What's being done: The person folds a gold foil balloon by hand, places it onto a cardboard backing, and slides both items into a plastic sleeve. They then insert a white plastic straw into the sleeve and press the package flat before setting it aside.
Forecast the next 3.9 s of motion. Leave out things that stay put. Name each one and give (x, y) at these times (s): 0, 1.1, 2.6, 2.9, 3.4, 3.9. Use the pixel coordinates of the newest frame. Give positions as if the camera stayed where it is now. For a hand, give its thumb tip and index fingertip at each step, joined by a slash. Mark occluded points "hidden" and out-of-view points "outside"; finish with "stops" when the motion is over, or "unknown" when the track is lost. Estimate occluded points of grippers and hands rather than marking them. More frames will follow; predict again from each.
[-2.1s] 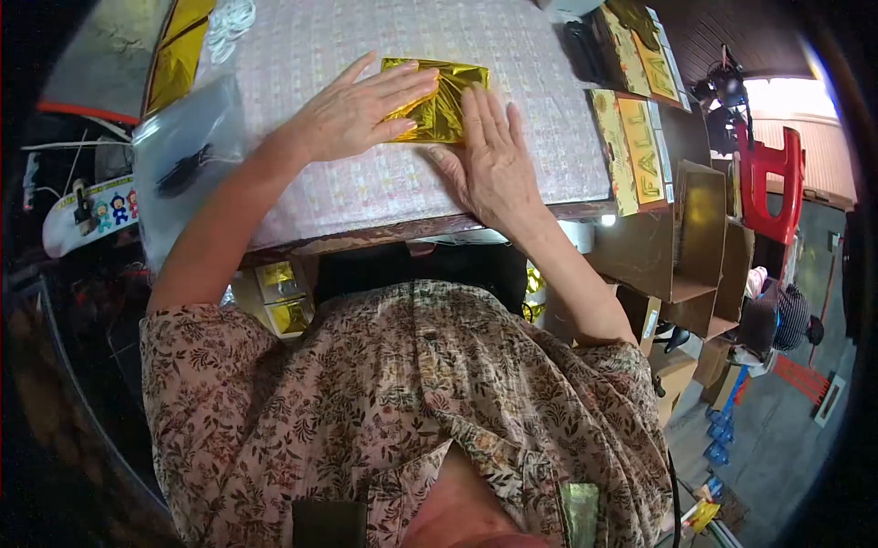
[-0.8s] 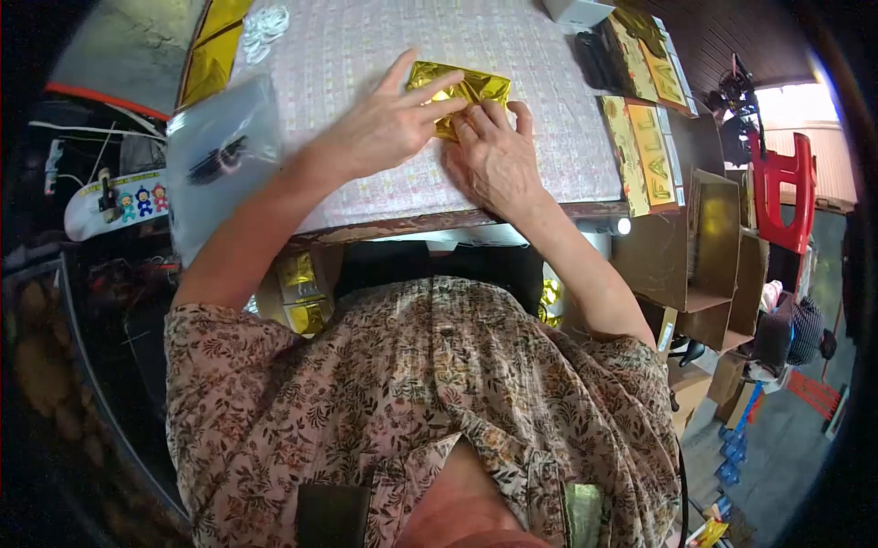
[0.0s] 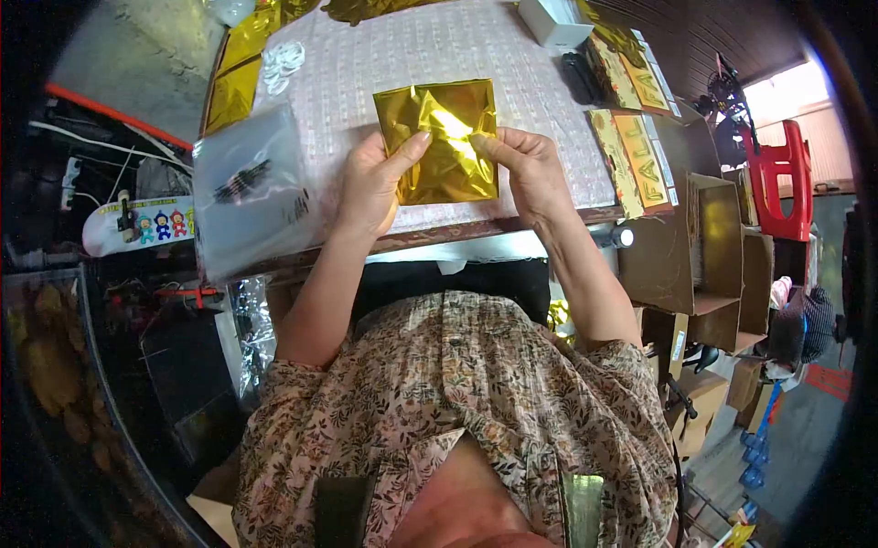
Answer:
folded gold foil balloon: (439, 141) (467, 166) (663, 146) (726, 177) (739, 216) (723, 204)
cardboard backing card: (634, 71) (634, 71) (634, 71) (634, 71) (634, 71) (654, 74)
left hand: (421, 136)/(426, 130) (444, 140)/(451, 133) (722, 354)/(732, 330) (740, 256)/(747, 247) (628, 108)/(621, 104) (654, 76)/(654, 77)
right hand: (478, 142)/(469, 146) (508, 135)/(505, 138) (687, 177)/(681, 176) (735, 213)/(730, 208) (744, 245)/(742, 240) (732, 233)/(730, 227)

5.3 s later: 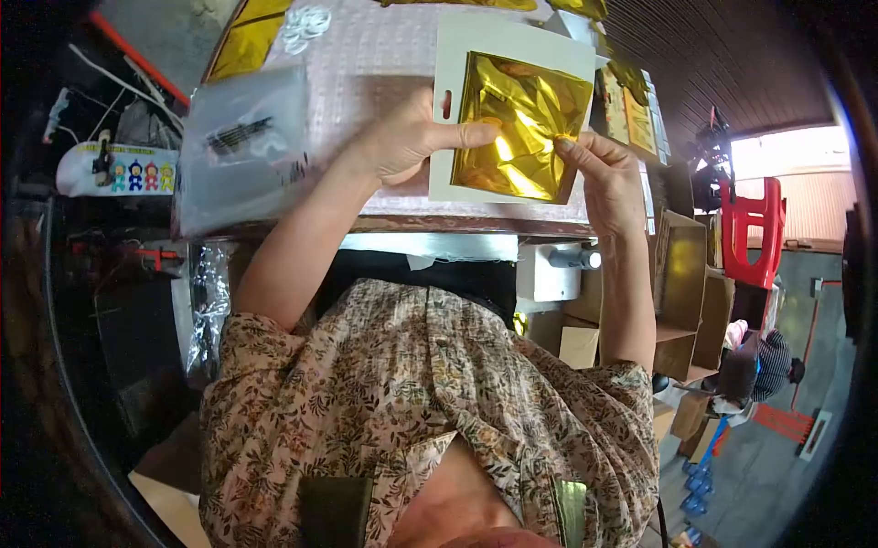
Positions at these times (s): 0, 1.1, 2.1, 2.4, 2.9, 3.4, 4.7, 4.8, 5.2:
folded gold foil balloon: (521, 127) (455, 134) (491, 123) (496, 122) (504, 123) (497, 139) (469, 147) (468, 147) (460, 147)
cardboard backing card: (512, 112) (456, 133) (487, 123) (493, 121) (501, 121) (490, 140) (462, 143) (463, 142) (456, 147)
small white ribbon coil: hidden hidden hidden (289, 43) (284, 33) (439, 105) hidden hidden hidden
left hand: (494, 135)/(505, 108) (423, 143)/(433, 119) (304, 54)/(300, 49) (290, 55)/(280, 49) (279, 38)/(272, 38) (416, 124)/(411, 120) (407, 143)/(422, 134) (409, 152)/(422, 144) (413, 171)/(417, 163)
right hand: (563, 146)/(560, 155) (502, 140)/(498, 135) (531, 142)/(524, 129) (535, 140)/(529, 129) (542, 146)/(535, 135) (533, 169)/(526, 153) (510, 171)/(504, 158) (508, 170)/(504, 156) (500, 171)/(496, 158)

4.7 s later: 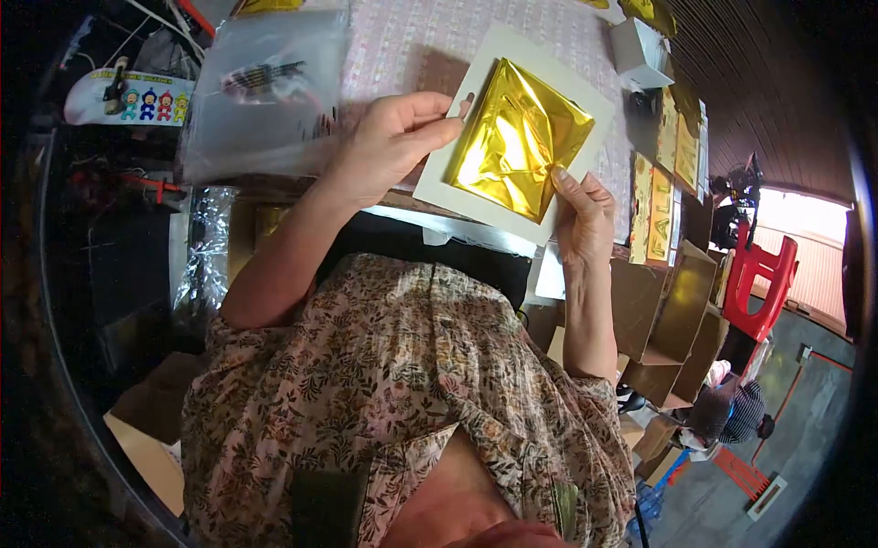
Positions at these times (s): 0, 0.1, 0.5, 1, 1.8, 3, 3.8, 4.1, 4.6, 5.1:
folded gold foil balloon: (520, 140) (519, 139) (513, 139) (466, 172) (450, 194) (494, 110) stops
cardboard backing card: (514, 134) (515, 133) (507, 137) (463, 167) (451, 186) (493, 114) stops
left hand: (458, 123)/(475, 115) (458, 133)/(471, 126) (458, 155)/(462, 146) (482, 120)/(514, 41) (484, 97)/(482, 57) (505, 148)/(523, 95) (489, 137)/(507, 72) (510, 144)/(533, 88) (511, 147)/(532, 92) (512, 147)/(530, 95)
right hand: (558, 176)/(554, 161) (556, 175)/(554, 158) (547, 173)/(545, 159) (510, 189)/(508, 181) (501, 206)/(496, 191) (549, 113)/(561, 95) (523, 139)/(531, 95) unknown

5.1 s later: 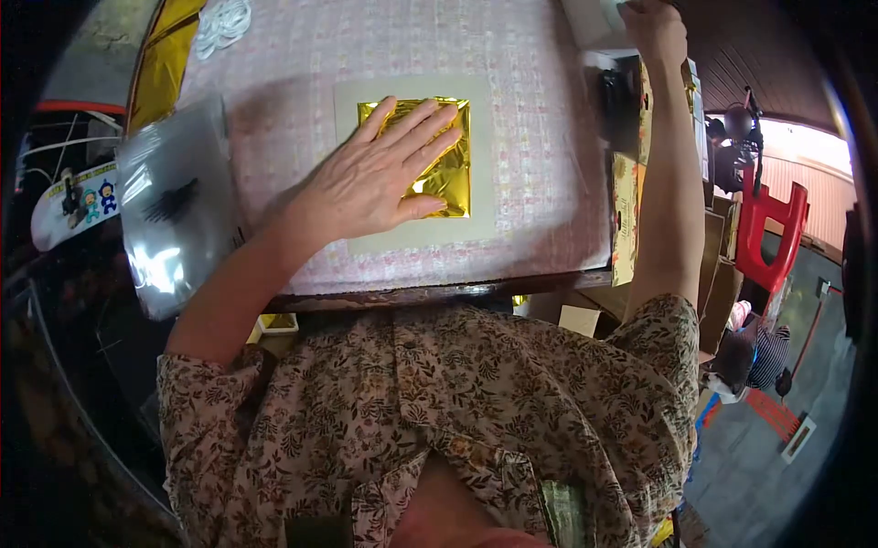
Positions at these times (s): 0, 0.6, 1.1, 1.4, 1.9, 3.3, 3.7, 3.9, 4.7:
thin white plastic straw: hidden (476, 68) (474, 67) (472, 69) (453, 79) hidden (501, 119) (481, 130) (475, 128)
right hand: (634, 2)/(639, 3) (494, 56)/(489, 54) (490, 55)/(485, 53) (488, 55)/(479, 56) (461, 50)/(458, 53) (632, 9)/(629, 7) (504, 127)/(481, 88) (466, 150)/(456, 120) (463, 147)/(449, 106)

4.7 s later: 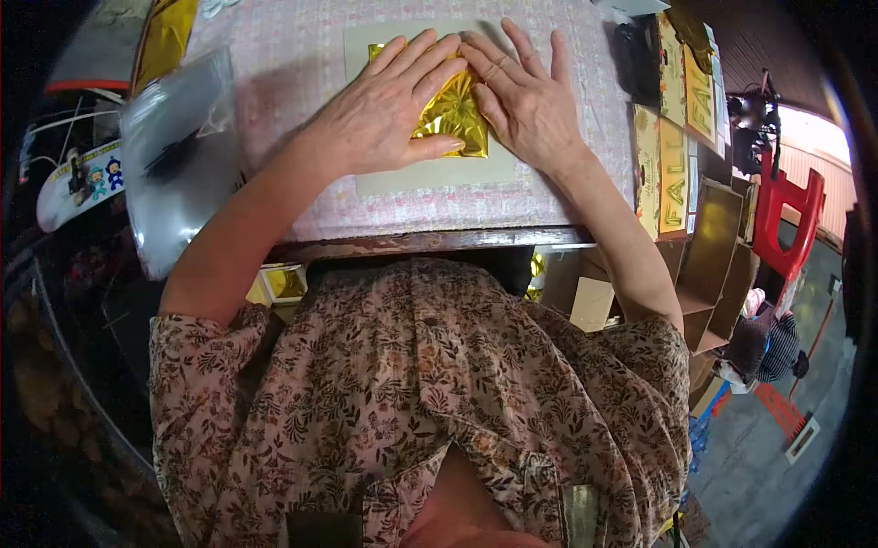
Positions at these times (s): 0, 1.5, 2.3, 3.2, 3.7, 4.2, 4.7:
folded gold foil balloon: (429, 100) (436, 95) (552, 98) (456, 212) (502, 218) (495, 206) (503, 159)
cardboard backing card: (429, 107) (438, 103) (477, 129) (449, 209) (495, 215) (490, 206) (491, 165)
thin white plastic straw: (491, 67) hidden hidden hidden (598, 108) (561, 146) (152, 73)
left hand: (456, 139)/(460, 57) (459, 161)/(454, 48) (398, 90)/(444, 106) (513, 48)/(526, 28) (590, 93)/(588, 84) (530, 132)/(530, 111) (158, 125)/(167, 98)
right hand: (479, 87)/(464, 45) (481, 96)/(480, 101) (548, 142)/(521, 125) (518, 232)/(506, 218) (555, 242)/(547, 231) (549, 236)/(540, 222) (552, 206)/(543, 207)

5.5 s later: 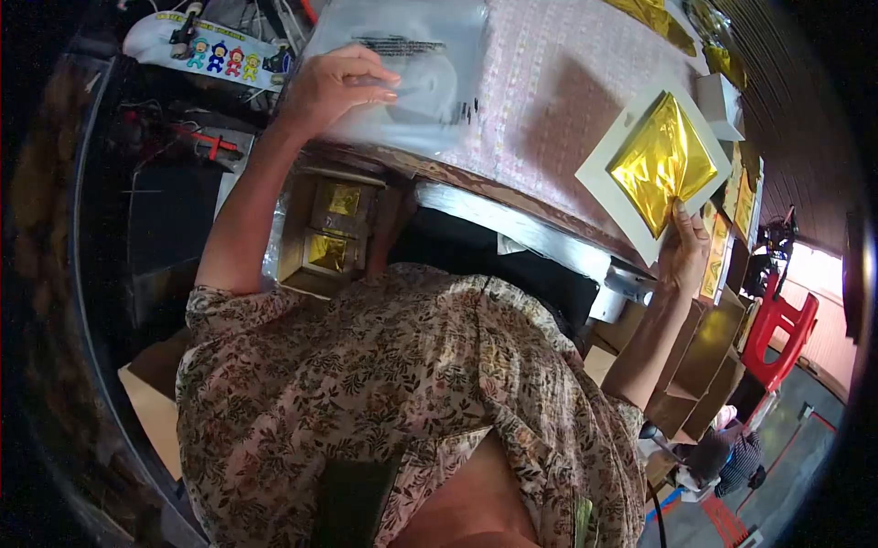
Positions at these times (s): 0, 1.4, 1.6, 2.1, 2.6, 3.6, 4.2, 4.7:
folded gold foil balloon: (663, 162) (673, 173) (667, 173) (648, 183) (643, 175) (634, 163) (617, 136) (665, 122)
cardboard backing card: (654, 164) (669, 176) (663, 175) (642, 187) (638, 178) (628, 166) (610, 139) (659, 125)
clear plastic sleeve: (398, 71) (569, 83) (565, 86) (566, 86) (575, 90) (570, 111) (575, 103) (646, 114)
left hand: (383, 98)/(393, 78) (591, 101)/(574, 85) (588, 129)/(572, 104) (582, 125)/(574, 110) (587, 128)/(584, 122) (602, 149)/(588, 144) (601, 141)/(590, 135) (621, 174)/(616, 174)
right hand: (680, 210)/(675, 195) (692, 205)/(687, 200) (687, 202)/(682, 198) (672, 203)/(667, 200) (667, 197)/(660, 195) (655, 187)/(649, 185) (631, 152)/(629, 159) (679, 162)/(671, 158)

